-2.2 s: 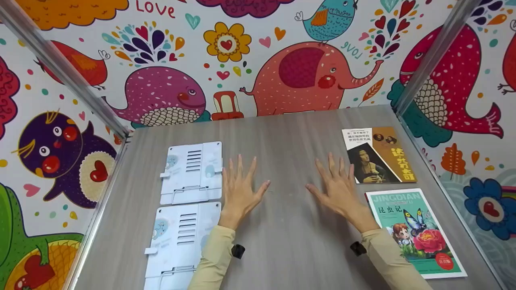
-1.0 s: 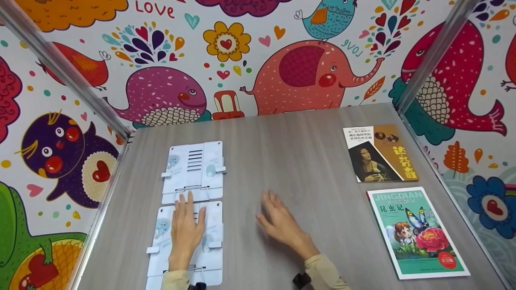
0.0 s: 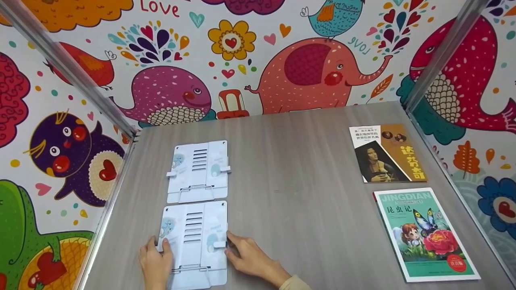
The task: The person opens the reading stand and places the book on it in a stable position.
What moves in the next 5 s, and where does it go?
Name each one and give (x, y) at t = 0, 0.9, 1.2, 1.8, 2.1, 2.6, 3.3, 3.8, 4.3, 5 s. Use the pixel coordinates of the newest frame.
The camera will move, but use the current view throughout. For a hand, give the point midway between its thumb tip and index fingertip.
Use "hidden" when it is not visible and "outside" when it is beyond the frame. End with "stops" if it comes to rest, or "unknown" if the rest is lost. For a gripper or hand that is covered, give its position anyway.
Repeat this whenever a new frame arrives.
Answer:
pale blue folding reading stand: (193, 243) (204, 243) (211, 241) (234, 230) (245, 225) (261, 216) (280, 203) (287, 199) (291, 197) (291, 197)
left hand: (158, 244) (170, 244) (177, 242) (202, 231) (214, 226) (228, 219) (249, 206) (258, 202) (261, 200) (259, 193)
right hand: (226, 244) (232, 243) (239, 241) (261, 229) (274, 223) (295, 218) (315, 208) (321, 204) (325, 200) (315, 226)

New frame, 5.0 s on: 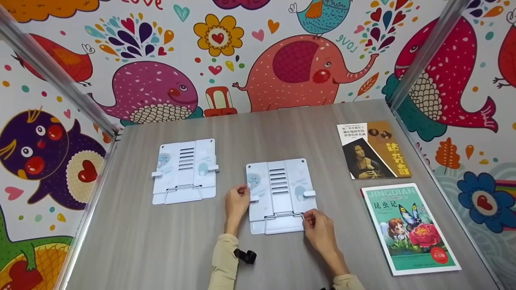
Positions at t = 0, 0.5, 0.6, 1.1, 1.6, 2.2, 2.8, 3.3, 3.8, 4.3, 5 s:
pale blue folding reading stand: (281, 196) (280, 196) (280, 196) (280, 196) (280, 196) (280, 192) (280, 191) (280, 191) (280, 190) (282, 183) (283, 193)
left hand: (248, 192) (249, 192) (249, 192) (248, 192) (248, 192) (248, 189) (248, 189) (248, 189) (248, 187) (246, 178) (243, 183)
right hand: (304, 223) (306, 226) (306, 226) (307, 226) (306, 227) (306, 221) (316, 184) (312, 187) (312, 186) (318, 178) (325, 177)

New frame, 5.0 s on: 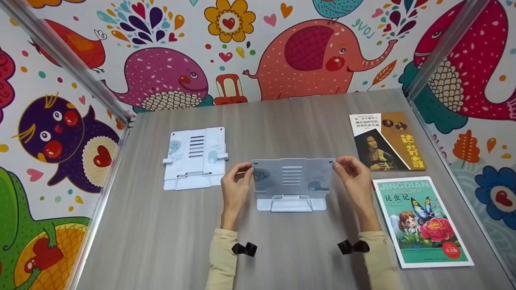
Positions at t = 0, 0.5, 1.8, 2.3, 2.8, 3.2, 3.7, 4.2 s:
pale blue folding reading stand: (292, 182) (293, 186) (299, 185) (299, 189) (291, 192) (287, 191) (286, 191) (292, 191)
left hand: (251, 172) (250, 177) (267, 157) (279, 150) (279, 153) (279, 153) (275, 153) (288, 150)
right hand: (335, 167) (337, 174) (341, 199) (322, 213) (305, 211) (310, 204) stops

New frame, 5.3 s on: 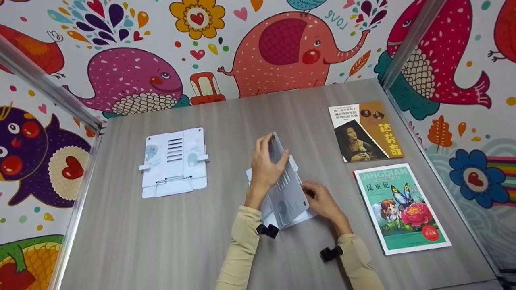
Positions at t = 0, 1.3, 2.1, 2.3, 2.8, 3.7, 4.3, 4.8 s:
left hand: (280, 146) (285, 145) (266, 152) (265, 154) (265, 157) (264, 157) (260, 159) (256, 161)
right hand: (298, 197) (299, 198) (314, 202) (312, 206) (309, 211) (313, 205) (315, 202) (315, 202)

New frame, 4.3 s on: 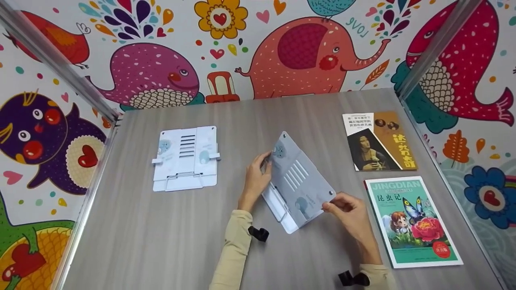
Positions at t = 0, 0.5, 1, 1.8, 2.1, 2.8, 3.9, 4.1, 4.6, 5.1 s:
pale blue folding reading stand: (293, 181) (293, 182) (290, 180) (283, 174) (281, 172) (274, 173) stops
green book with butterfly cover: (412, 221) (412, 221) (412, 221) (412, 221) (412, 221) (412, 221) (409, 220) (401, 219) (388, 216) (379, 209)
left hand: (271, 161) (268, 163) (259, 166) (252, 175) (250, 178) (251, 173) (363, 210) (366, 213) (363, 209) (352, 207)
right hand: (325, 208) (325, 208) (326, 198) (325, 177) (323, 172) (346, 169) (434, 214) (429, 215) (419, 219) (408, 212)

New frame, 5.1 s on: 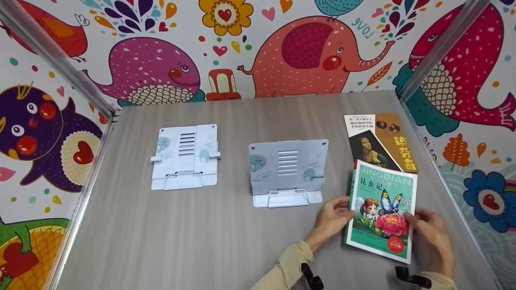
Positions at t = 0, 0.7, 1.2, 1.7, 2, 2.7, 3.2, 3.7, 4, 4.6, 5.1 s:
green book with butterfly cover: (381, 211) (352, 161) (315, 140) (298, 144) (294, 149) (292, 158) (290, 156) (291, 156) (289, 151) (284, 147) (289, 147)
left hand: (354, 209) (310, 166) (275, 149) (262, 154) (260, 160) (258, 169) (256, 168) (257, 166) (257, 162) stops
right hand: (409, 214) (379, 167) (344, 144) (328, 146) (323, 150) (319, 160) (318, 157) (318, 157) (316, 153) (308, 189) (305, 193)

